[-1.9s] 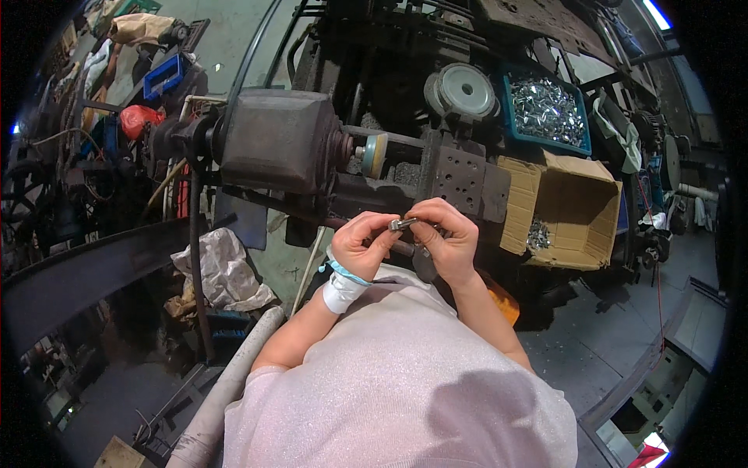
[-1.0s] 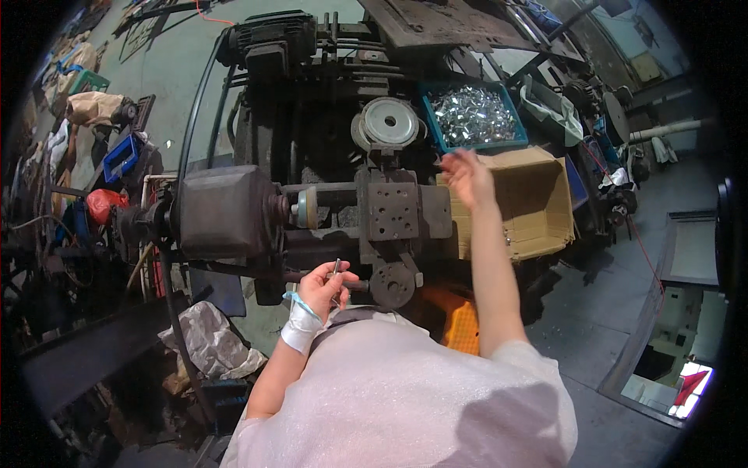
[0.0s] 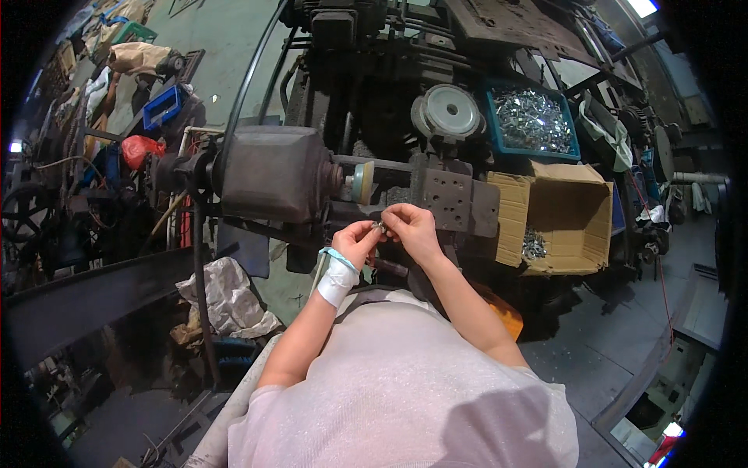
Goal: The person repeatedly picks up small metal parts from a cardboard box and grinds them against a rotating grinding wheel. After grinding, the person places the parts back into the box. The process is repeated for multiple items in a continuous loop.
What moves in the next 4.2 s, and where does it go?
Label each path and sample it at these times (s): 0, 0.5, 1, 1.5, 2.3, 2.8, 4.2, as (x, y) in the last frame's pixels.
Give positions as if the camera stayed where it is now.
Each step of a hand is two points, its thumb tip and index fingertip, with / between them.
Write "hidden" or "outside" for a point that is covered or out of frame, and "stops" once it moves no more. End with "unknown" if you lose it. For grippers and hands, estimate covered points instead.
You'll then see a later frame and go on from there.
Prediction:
few small shiny metal parts: (380, 227) (370, 209) (377, 216) (372, 210) (361, 245) (372, 227) (372, 216)
left hand: (378, 229)/(381, 229) (370, 210)/(372, 218) (365, 215)/(373, 224) (370, 213)/(371, 216) (355, 228)/(358, 216) (372, 233)/(371, 226) (373, 219)/(376, 225)
right hand: (386, 215)/(384, 216) (379, 196)/(375, 199) (385, 205)/(380, 204) (381, 198)/(378, 201) (376, 232)/(375, 237) (381, 222)/(382, 221) (381, 204)/(378, 206)

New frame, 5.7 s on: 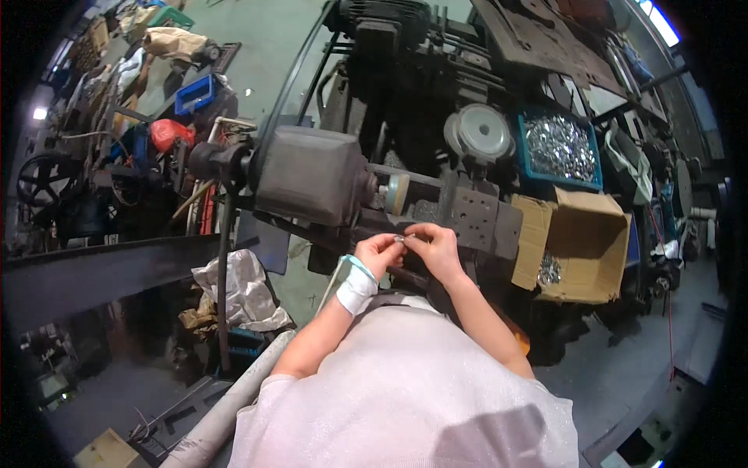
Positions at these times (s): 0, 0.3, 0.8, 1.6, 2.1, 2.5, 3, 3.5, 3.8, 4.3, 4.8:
few small shiny metal parts: (400, 239) (402, 227) (398, 220) (411, 232) (400, 220) (401, 221) (537, 200) hidden hidden hidden hidden
left hand: (400, 246)/(405, 245) (402, 233)/(402, 231) (399, 225)/(400, 228) (406, 235)/(408, 239) (401, 223)/(401, 227) (401, 225)/(401, 230) (389, 240)/(393, 243) (377, 246)/(382, 249) (382, 251)/(385, 252) (376, 276)/(380, 276) (384, 291)/(387, 289)
right hand: (410, 243)/(411, 236) (412, 222)/(411, 223) (409, 213)/(408, 211) (414, 221)/(413, 220) (409, 208)/(409, 210) (410, 209)/(410, 212) (548, 176)/(538, 172) (565, 242)/(559, 240) (579, 287)/(580, 284) (531, 276)/(546, 251) (534, 272)/(549, 257)

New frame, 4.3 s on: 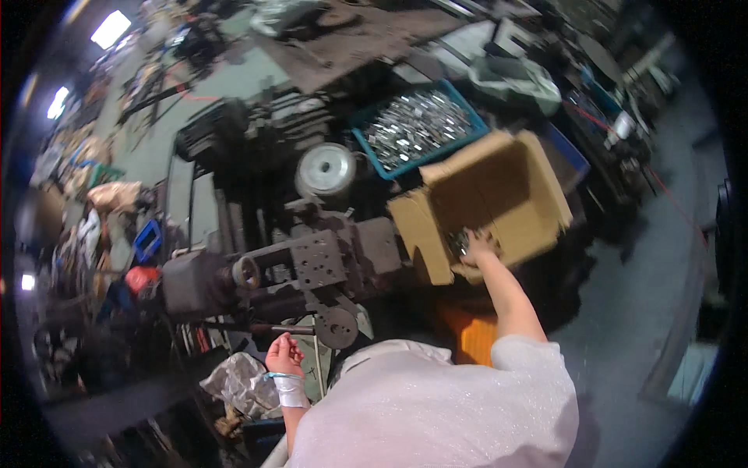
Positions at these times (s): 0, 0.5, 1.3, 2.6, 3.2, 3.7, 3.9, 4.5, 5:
handful of small shiny metal parts: hidden hidden (463, 237) (482, 211) (355, 306) (279, 367) (294, 371) (290, 349) (285, 328)
left hand: (280, 339)/(285, 337) (290, 348)/(295, 346) (292, 344)/(296, 342) (297, 336)/(303, 333) (328, 280)/(357, 274) (280, 337)/(292, 339) (297, 345)/(306, 347) (292, 354)/(299, 346) (290, 331)/(290, 326)
right hand: (463, 261)/(468, 228) (466, 255)/(477, 231) (463, 252)/(473, 231) (486, 195)/(478, 196) (336, 315)/(332, 308) (268, 378)/(253, 372) (268, 368)/(265, 360) (287, 347)/(291, 344) (285, 321)/(285, 318)

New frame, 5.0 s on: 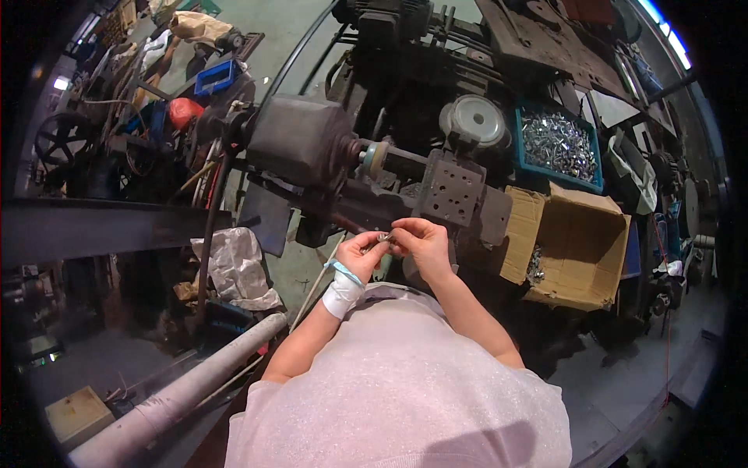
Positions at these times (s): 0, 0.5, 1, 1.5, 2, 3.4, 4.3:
handful of small shiny metal parts: (385, 238) (382, 213) (383, 191) (383, 190) (379, 201) (372, 229) (382, 192)
left hand: (385, 243)/(386, 238) (382, 214)/(384, 216) (384, 191)/(387, 197) (383, 192)/(385, 197) (380, 197)/(380, 205) (366, 194)/(384, 200) (381, 192)/(381, 200)
right hand: (396, 231)/(393, 227) (389, 203)/(388, 204) (392, 181)/(391, 184) (391, 180)/(391, 181) (393, 189)/(391, 186) (376, 212)/(377, 211) (390, 181)/(390, 184)

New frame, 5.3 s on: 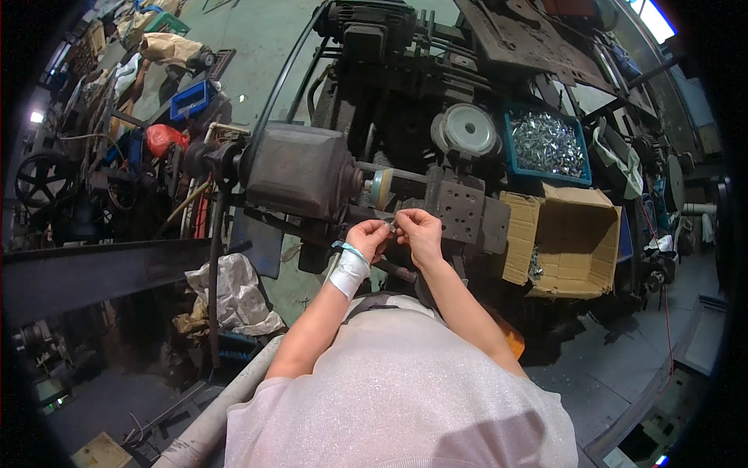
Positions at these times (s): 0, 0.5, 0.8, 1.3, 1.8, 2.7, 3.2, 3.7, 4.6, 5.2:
handful of small shiny metal parts: (392, 227) (388, 215) (390, 223) (391, 231) (392, 239) (386, 217) (388, 212) (389, 227) (390, 218) (370, 253)
left hand: (387, 224)/(389, 231) (386, 214)/(388, 220) (380, 217)/(387, 225) (372, 223)/(374, 219) (387, 237)/(393, 236) (387, 221)/(385, 231) (388, 214)/(387, 223) (384, 224)/(386, 230) (385, 219)/(388, 225) (365, 228)/(371, 220)
right hand: (399, 214)/(397, 214) (393, 201)/(392, 203) (403, 204)/(399, 208) (383, 257)/(382, 245) (399, 240)/(395, 238) (393, 207)/(394, 212) (395, 201)/(395, 205) (398, 216)/(394, 215) (400, 205)/(396, 208) (381, 247)/(380, 251)

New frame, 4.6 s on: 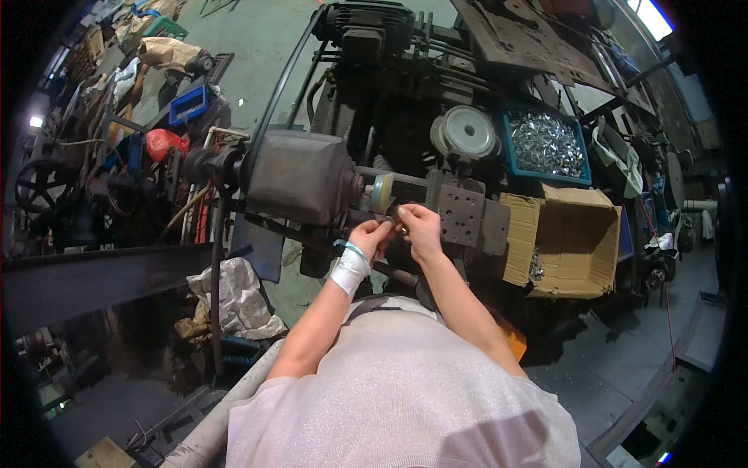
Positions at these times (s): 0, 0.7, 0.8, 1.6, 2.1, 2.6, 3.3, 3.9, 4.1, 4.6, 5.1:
handful of small shiny metal parts: (392, 222) (372, 257) (373, 258) (388, 238) (385, 219) (389, 219) (391, 224) (395, 227) (379, 249) (382, 250) (387, 250)
left hand: (386, 223)/(389, 229) (367, 232)/(372, 224) (368, 234)/(375, 226) (389, 242)/(390, 239) (386, 223)/(387, 231) (387, 222)/(388, 232) (389, 228)/(388, 235) (382, 227)/(386, 225) (368, 228)/(383, 224) (368, 229)/(389, 238) (370, 230)/(388, 237)
right hand: (402, 209)/(397, 212) (383, 251)/(382, 255) (382, 251)/(381, 256) (399, 235)/(395, 237) (394, 211)/(394, 216) (397, 212)/(396, 213) (398, 215)/(397, 216) (407, 212)/(404, 214) (411, 226)/(410, 229) (385, 256)/(384, 244) (396, 246)/(393, 240)

